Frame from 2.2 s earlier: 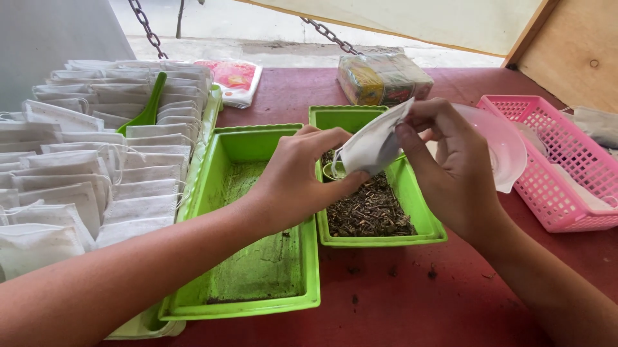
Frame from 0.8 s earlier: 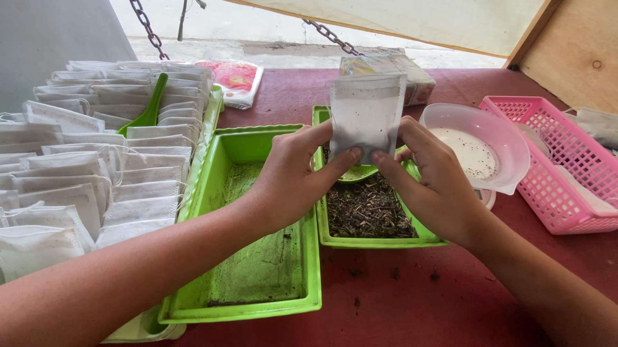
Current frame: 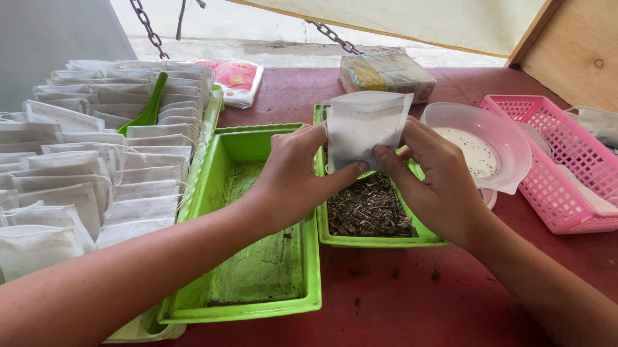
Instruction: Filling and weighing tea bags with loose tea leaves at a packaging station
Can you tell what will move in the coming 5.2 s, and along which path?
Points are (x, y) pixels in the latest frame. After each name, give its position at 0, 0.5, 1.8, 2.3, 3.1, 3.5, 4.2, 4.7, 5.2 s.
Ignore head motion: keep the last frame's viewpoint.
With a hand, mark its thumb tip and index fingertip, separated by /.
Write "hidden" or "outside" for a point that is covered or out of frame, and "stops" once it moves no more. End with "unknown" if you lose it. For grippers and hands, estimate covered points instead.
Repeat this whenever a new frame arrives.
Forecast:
white tea bag filled with leaves: (365, 131) (358, 135) (361, 120) (358, 113) (367, 122) (364, 125) (359, 125) (356, 124) (354, 126)
left hand: (361, 166)/(352, 141) (363, 153)/(363, 128) (357, 159)/(349, 138) (363, 160)/(349, 127) (352, 166)/(356, 122) (357, 167)/(354, 136) (356, 168)/(354, 133) (354, 168)/(351, 128) (358, 170)/(350, 140)
right hand: (379, 149)/(383, 154) (375, 158)/(375, 154) (380, 149)/(378, 145) (372, 156)/(374, 160) (373, 166)/(363, 147) (373, 167)/(366, 153) (378, 167)/(371, 155) (373, 166)/(386, 169) (371, 167)/(380, 172)

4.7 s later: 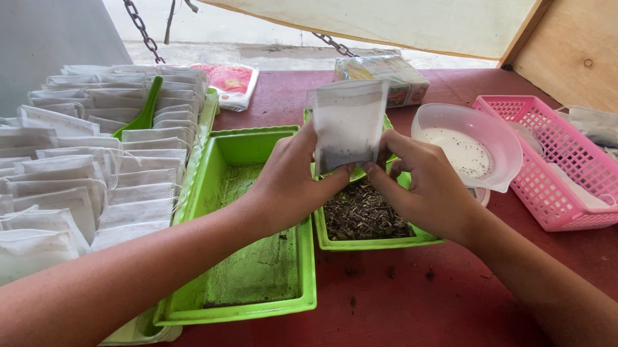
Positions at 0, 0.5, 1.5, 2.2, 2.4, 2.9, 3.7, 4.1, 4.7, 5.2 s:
white tea bag filled with leaves: (349, 125) (347, 128) (361, 110) (365, 123) (367, 124) (362, 120) (361, 121) (357, 121) (367, 132) (390, 120)
left hand: (347, 169)/(344, 130) (352, 171)/(344, 141) (346, 164)/(336, 148) (351, 170)/(342, 156) (358, 167)/(346, 155) (352, 161)/(342, 149) (352, 163)/(348, 152) (343, 158)/(338, 154) (355, 156)/(347, 153) (379, 151)/(359, 148)
right hand: (366, 167)/(379, 170) (364, 168)/(373, 172) (385, 146)/(387, 151) (367, 162)/(370, 154) (368, 162)/(371, 157) (374, 159)/(368, 146) (368, 161)/(382, 152) (373, 149)/(377, 152) (372, 155)/(369, 127) (398, 145)/(406, 140)

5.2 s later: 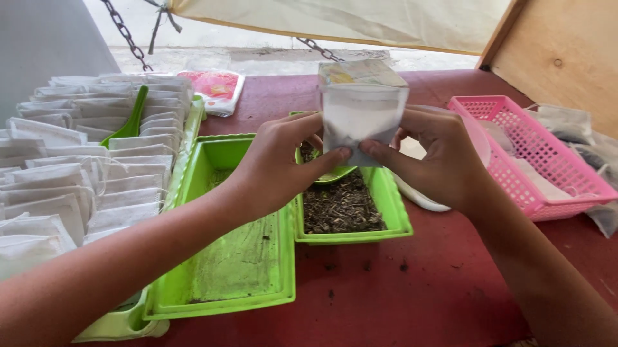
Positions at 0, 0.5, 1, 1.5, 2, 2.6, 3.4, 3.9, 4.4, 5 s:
white tea bag filled with leaves: (361, 123) (450, 82) (433, 131) (428, 136) stops
left hand: (347, 153)/(330, 150) (451, 99)/(430, 97) (442, 135)/(424, 124) (365, 100)/(354, 97) (340, 99)/(333, 110) (335, 94)/(326, 110) (332, 91)/(327, 111) stops
right hand: (366, 147)/(373, 142) (454, 91)/(464, 91) (454, 134)/(463, 137) (461, 97)/(479, 74) (498, 86)/(506, 96) (488, 105)/(486, 109) (480, 105)/(479, 112) (481, 104)/(483, 110) (478, 105)/(482, 113) (473, 106)/(479, 113)

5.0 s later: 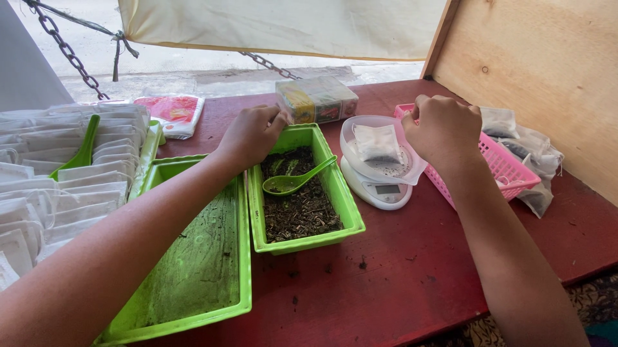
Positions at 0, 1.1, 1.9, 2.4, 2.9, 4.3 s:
white tea bag filled with leaves: (378, 145) (378, 145) (378, 145) (378, 145) (378, 145) (354, 109)
left hand: (283, 108)/(281, 127) (284, 111)/(279, 128) (283, 109)/(280, 129) (283, 106)/(281, 127) (284, 106)/(281, 128) (333, 119)/(315, 101)
right hand: (411, 114)/(418, 120) (410, 115)/(417, 120) (410, 114)/(416, 121) (409, 114)/(416, 121) (409, 117)/(417, 119) (374, 106)/(384, 107)

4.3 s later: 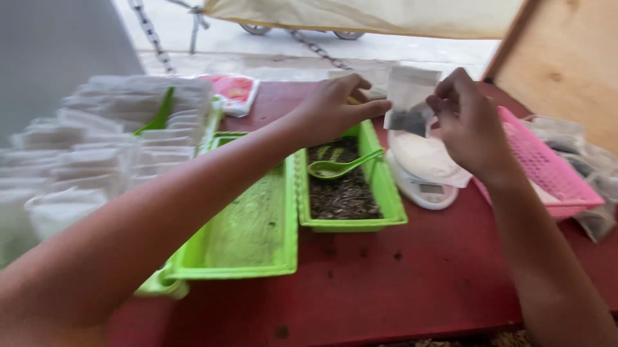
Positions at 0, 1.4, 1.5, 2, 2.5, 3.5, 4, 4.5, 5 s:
white tea bag filled with leaves: (409, 100) outside outside outside (80, 233) stops
empty white tea bag: hidden hidden hidden hidden hidden hidden hidden (523, 112) (460, 96)
left hand: (390, 107)/(372, 90) outside outside outside (232, 158)/(221, 126) (513, 161)/(527, 132) (494, 144)/(498, 144) (503, 101)/(511, 108) (435, 93)/(435, 92)
right hand: (430, 100)/(441, 102) outside outside (24, 248)/outside (345, 99)/(335, 97) (566, 143)/(548, 137) (504, 172)/(509, 167) (532, 134)/(560, 104) (470, 108)/(514, 67)

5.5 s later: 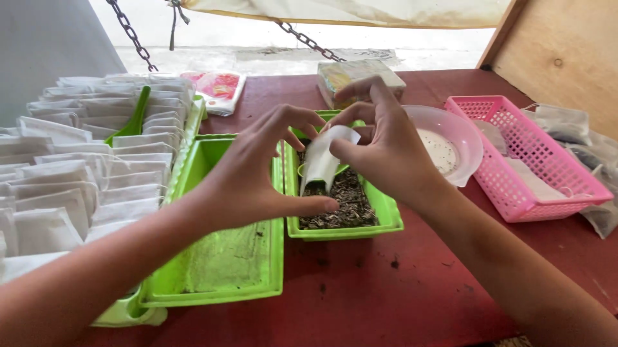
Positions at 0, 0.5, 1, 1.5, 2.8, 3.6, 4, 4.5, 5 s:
empty white tea bag: (326, 157) (325, 157) (312, 175) (313, 163) (314, 157) (316, 173) (315, 184) (313, 181) (306, 162)
left hand: (335, 209)/(326, 126) (302, 156)/(301, 156) (307, 162)/(305, 146) (311, 168)/(311, 157) (300, 188)/(306, 143) (320, 207)/(311, 136) (318, 214)/(324, 155) (323, 207)/(312, 156) (309, 187)/(295, 150)
right hand: (332, 145)/(337, 102) (350, 144)/(355, 117) (319, 157)/(313, 148) (333, 147)/(322, 150) (334, 154)/(330, 148) (330, 165)/(331, 161) (319, 179)/(324, 170) (322, 171)/(316, 167) (346, 150)/(340, 139)

